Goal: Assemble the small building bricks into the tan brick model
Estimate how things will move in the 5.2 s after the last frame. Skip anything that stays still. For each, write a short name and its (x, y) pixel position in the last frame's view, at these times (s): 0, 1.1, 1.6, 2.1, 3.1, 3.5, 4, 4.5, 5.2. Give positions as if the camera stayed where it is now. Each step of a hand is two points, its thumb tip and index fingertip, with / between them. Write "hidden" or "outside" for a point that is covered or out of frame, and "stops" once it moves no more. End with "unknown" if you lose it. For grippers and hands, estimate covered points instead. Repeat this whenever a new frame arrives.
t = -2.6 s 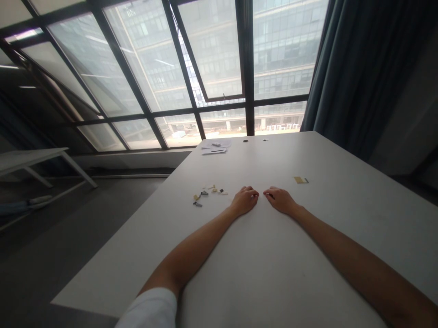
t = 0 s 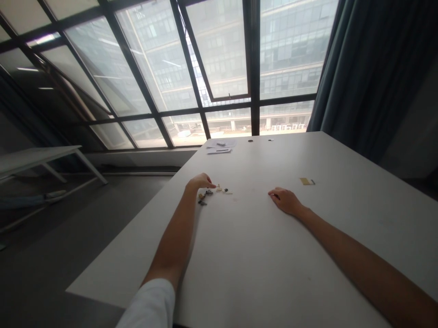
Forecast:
small white brick: (229, 193) (229, 193) (229, 193) (229, 193) (229, 193) (248, 179) (262, 191) (266, 194) (268, 194)
left hand: (215, 189)/(210, 187) (214, 179)/(212, 178) (216, 184)/(215, 183) (218, 189)/(218, 186) (229, 193)/(230, 191) (249, 182)/(250, 179) (265, 193)/(264, 188) (267, 198)/(268, 193) (267, 201)/(269, 191)

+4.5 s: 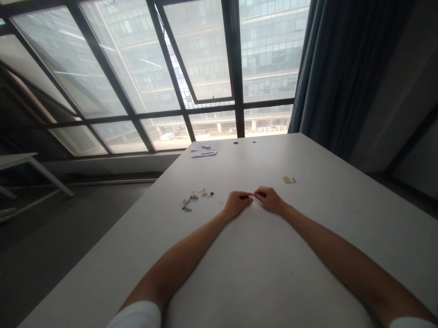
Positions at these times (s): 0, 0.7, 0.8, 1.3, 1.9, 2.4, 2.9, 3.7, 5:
right hand: (255, 194)/(254, 198) (257, 193)/(257, 196) (257, 193)/(257, 197) (256, 194)/(256, 197) (256, 195)/(255, 198) (256, 194)/(256, 198) (254, 196)/(257, 199) (253, 196)/(257, 199) (255, 193)/(252, 188)

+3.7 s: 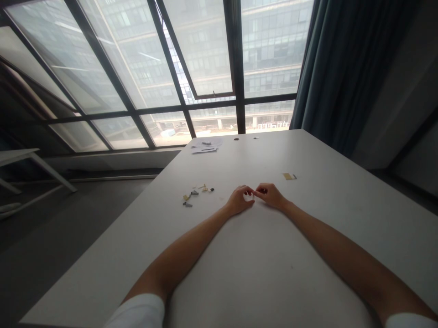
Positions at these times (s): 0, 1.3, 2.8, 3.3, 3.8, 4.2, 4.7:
small white brick: (254, 196) (252, 189) (251, 191) (251, 189) (301, 161) (297, 174) (299, 175)
left hand: (252, 201)/(253, 195) (250, 194)/(251, 187) (251, 190)/(250, 193) (250, 187)/(250, 191) (248, 186)/(251, 190) (245, 183)/(249, 189) (244, 183)/(249, 187)
right hand: (253, 192)/(257, 195) (255, 189)/(252, 185) (253, 193)/(250, 187) (252, 192)/(250, 186) (299, 162)/(299, 160) (298, 177)/(297, 174) (299, 175)/(297, 173)

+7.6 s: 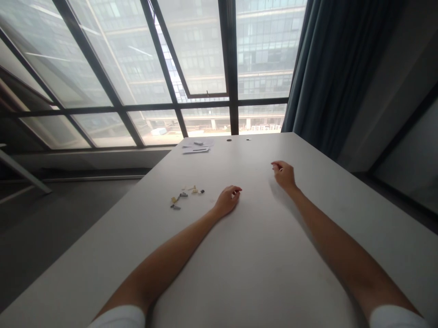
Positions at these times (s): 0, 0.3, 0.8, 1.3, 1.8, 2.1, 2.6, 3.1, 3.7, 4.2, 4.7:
long gray brick: (176, 208) (176, 208) (176, 208) (176, 208) (176, 208) (176, 210) (194, 206) (198, 203) (239, 194) stops
left hand: (238, 193)/(242, 192) (238, 196)/(242, 194) (241, 198)/(245, 197) (239, 198)/(242, 197) (175, 209)/(173, 203) (177, 211)/(174, 200) (194, 208)/(194, 200) (197, 206)/(195, 203) (238, 196)/(236, 196) (241, 199)/(240, 193) (240, 199)/(242, 190)
right hand: (275, 165)/(270, 164) (248, 188)/(244, 185) (246, 195)/(243, 196) (246, 196)/(243, 195) (247, 196)/(243, 196) (247, 196)/(243, 196) (247, 196)/(243, 196) (247, 196)/(243, 196) (245, 192)/(243, 194) (242, 194)/(242, 197) (242, 194)/(243, 198)

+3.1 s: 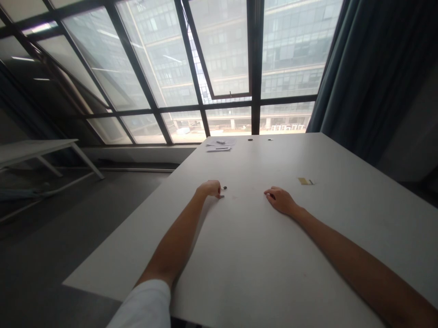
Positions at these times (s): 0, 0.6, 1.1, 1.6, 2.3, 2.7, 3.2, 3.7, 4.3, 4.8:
long gray brick: (221, 197) (260, 192) stops
left hand: (219, 199)/(218, 196) (260, 194)/(257, 194) (263, 197)/(262, 191) stops

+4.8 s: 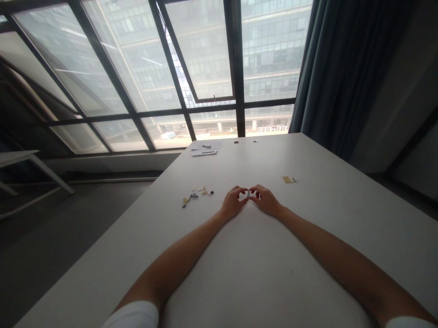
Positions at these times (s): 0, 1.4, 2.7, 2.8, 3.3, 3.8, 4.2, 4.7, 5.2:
long gray brick: (248, 194) (249, 193) (304, 173) (304, 173) (301, 177) stops
right hand: (251, 197)/(249, 192) (251, 196)/(250, 191) (304, 174)/(306, 172) (304, 175)/(305, 172) (301, 179)/(302, 176) (302, 180)/(303, 178) stops

